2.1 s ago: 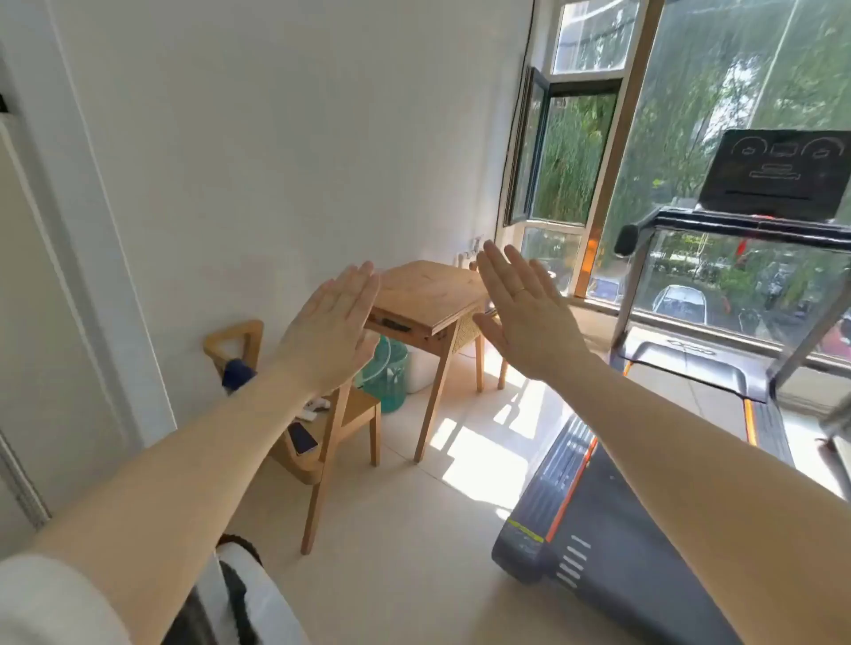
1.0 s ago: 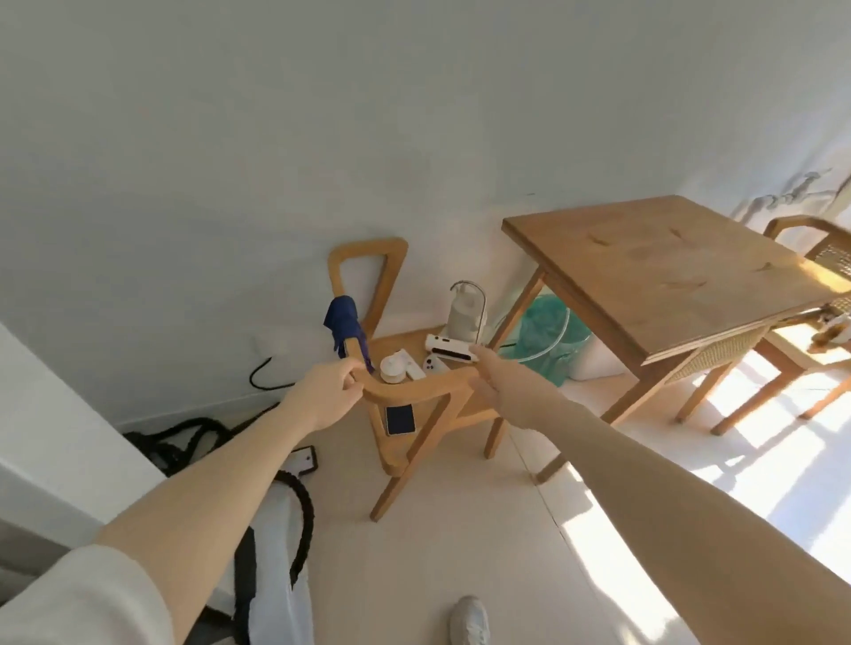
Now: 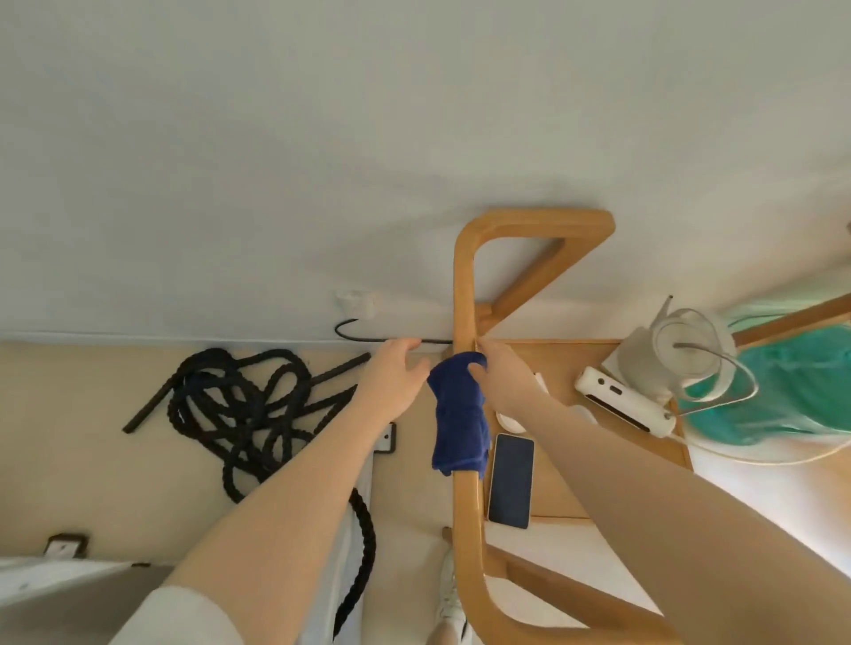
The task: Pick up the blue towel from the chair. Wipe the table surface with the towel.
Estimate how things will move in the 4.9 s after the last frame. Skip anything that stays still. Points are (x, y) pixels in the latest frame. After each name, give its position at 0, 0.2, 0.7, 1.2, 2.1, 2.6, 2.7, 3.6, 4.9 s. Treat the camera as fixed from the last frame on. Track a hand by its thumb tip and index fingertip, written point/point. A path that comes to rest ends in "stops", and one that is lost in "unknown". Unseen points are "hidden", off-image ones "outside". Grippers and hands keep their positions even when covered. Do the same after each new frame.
blue towel: (459, 412) (461, 414) (821, 455) outside outside outside outside outside outside
left hand: (426, 359)/(418, 333) (447, 363)/(446, 337) (760, 393)/(748, 390) outside outside outside outside outside outside
right hand: (473, 359)/(473, 346) (470, 367)/(478, 375) (845, 424)/(844, 424) outside outside outside outside outside outside

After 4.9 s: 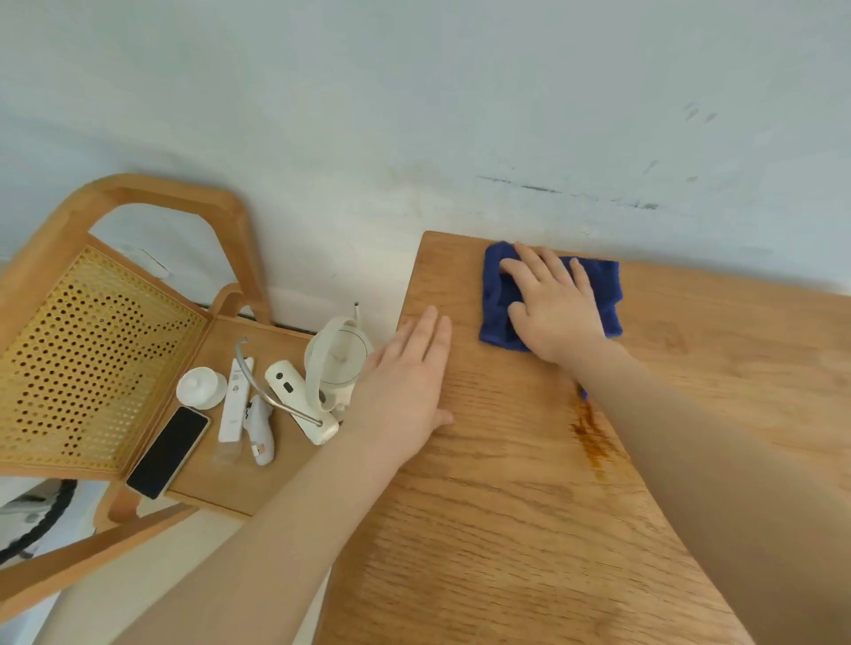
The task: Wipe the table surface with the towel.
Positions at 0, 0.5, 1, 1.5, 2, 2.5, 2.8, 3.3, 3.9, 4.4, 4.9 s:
blue towel: (548, 299) (591, 346) (624, 343) (623, 328) (642, 326) (665, 317) (670, 400) (714, 356) (782, 367) (793, 358) (778, 314)
left hand: (461, 405)/(449, 300) (563, 464)/(487, 344) (563, 468)/(485, 344) (562, 465)/(486, 341) (560, 463)/(485, 342) (563, 464)/(487, 341) (563, 463)/(488, 341) (636, 471)/(573, 350) (775, 513)/(652, 366) (760, 508)/(649, 366) (754, 506)/(640, 364)
right hand: (520, 300)/(501, 260) (549, 339)/(530, 325) (576, 362)/(562, 315) (568, 338)/(569, 289) (585, 326)/(596, 284) (602, 311)/(621, 270) (604, 417)/(604, 359) (652, 376)/(650, 321) (725, 391)/(713, 335) (733, 380)/(727, 323) (716, 318)/(723, 273)

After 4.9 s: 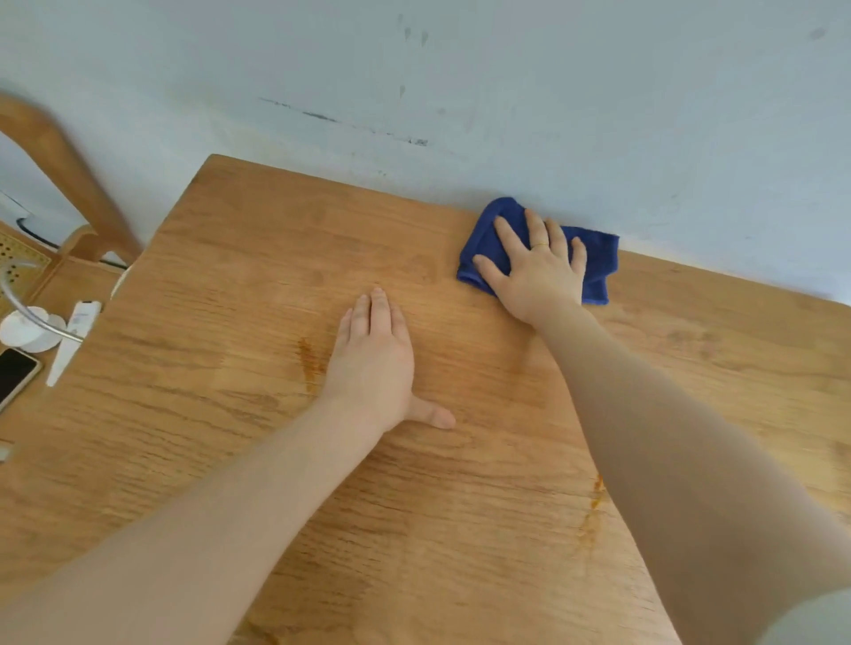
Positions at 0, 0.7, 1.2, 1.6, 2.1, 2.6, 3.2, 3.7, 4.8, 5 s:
blue towel: (536, 255) (555, 276) (572, 286) (592, 335) (607, 334) (628, 318) (658, 336) (671, 292) (743, 310) (765, 359)
left hand: (459, 420)/(388, 291) (461, 421)/(391, 291) (457, 419)/(390, 291) (509, 370)/(438, 278) (558, 408)/(487, 295) (557, 410)/(497, 292) (556, 406)/(496, 291) (559, 407)/(499, 289) (741, 440)/(699, 339) (757, 471)/(668, 353)
right hand: (479, 256)/(499, 216) (496, 275)/(520, 237) (511, 283)/(532, 243) (535, 350)/(539, 296) (555, 365)/(548, 306) (573, 336)/(580, 282) (602, 359)/(607, 302) (613, 296)/(632, 256) (683, 316)/(698, 271) (711, 375)/(713, 319)

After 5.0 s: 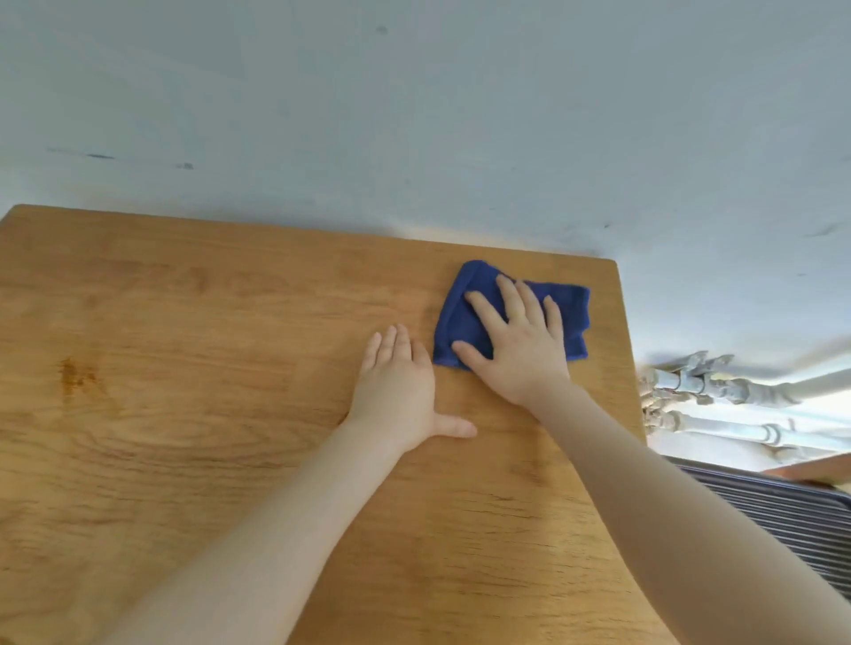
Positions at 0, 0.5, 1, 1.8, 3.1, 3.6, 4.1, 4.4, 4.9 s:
blue towel: (509, 318) (543, 281) (564, 285) (601, 350) (572, 410) (552, 402) (539, 445) (526, 402) (494, 409)
left hand: (478, 421)/(414, 324) (482, 433)/(417, 327) (479, 429)/(414, 324) (536, 452)/(496, 333) (487, 527)/(461, 392) (482, 525)/(451, 394) (483, 527)/(451, 395) (485, 530)/(448, 397) (360, 546)/(301, 405)
right hand: (457, 340)/(471, 288) (488, 296)/(507, 254) (512, 299)/(525, 257) (556, 378)/(557, 324) (512, 446)/(512, 373) (495, 439)/(489, 368) (479, 486)/(475, 417) (467, 433)/(469, 371) (426, 425)/(442, 367)

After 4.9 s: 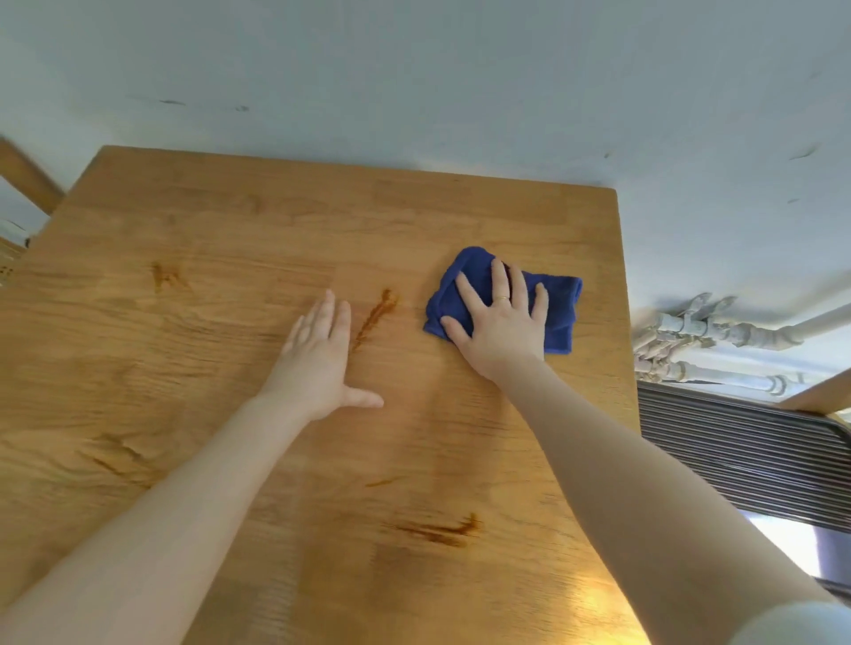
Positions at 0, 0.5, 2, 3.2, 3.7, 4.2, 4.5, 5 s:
blue towel: (501, 305) (484, 290) (432, 288) (394, 287) (388, 280) (373, 252) (324, 306) (307, 322)
left hand: (390, 398)/(345, 291) (379, 400)/(332, 291) (349, 386)/(322, 284) (328, 393)/(297, 287) (297, 383)/(298, 290) (268, 347)/(267, 249) stops
right hand: (444, 316)/(459, 272) (427, 291)/(448, 253) (386, 296)/(392, 261) (356, 309)/(348, 269) (344, 286)/(354, 249) (330, 268)/(340, 232) (281, 327)/(288, 289) (260, 342)/(276, 298)

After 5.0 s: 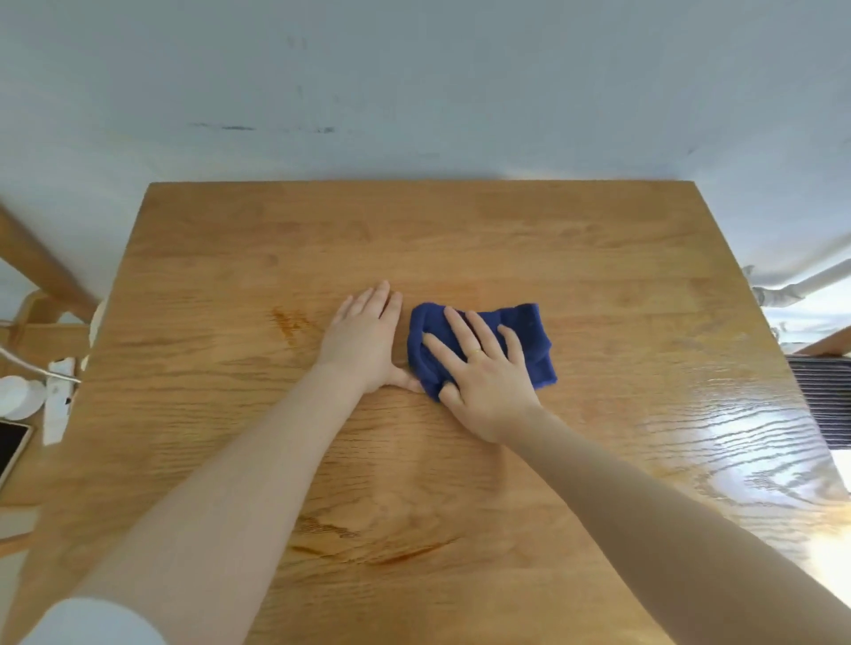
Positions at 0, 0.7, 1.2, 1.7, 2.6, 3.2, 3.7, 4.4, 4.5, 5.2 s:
blue towel: (480, 350) (476, 294) (417, 312) (395, 313) (341, 367) (321, 325) (319, 310) (316, 282) (298, 323) (227, 335)
left hand: (431, 382)/(399, 280) (415, 381)/(374, 285) (316, 422)/(243, 317) (270, 429)/(235, 305) (270, 427)/(235, 309) (269, 425)/(232, 306) (272, 425)/(231, 309) (272, 425)/(203, 314) (265, 417)/(203, 314) (145, 427)/(115, 319)
right hand: (444, 379)/(424, 329) (435, 310)/(427, 272) (374, 340)/(362, 299) (350, 333)/(344, 295) (293, 398)/(292, 349) (280, 354)/(269, 315) (280, 339)/(265, 302) (272, 313)/(269, 272) (242, 353)/(249, 307) (167, 370)/(178, 325)

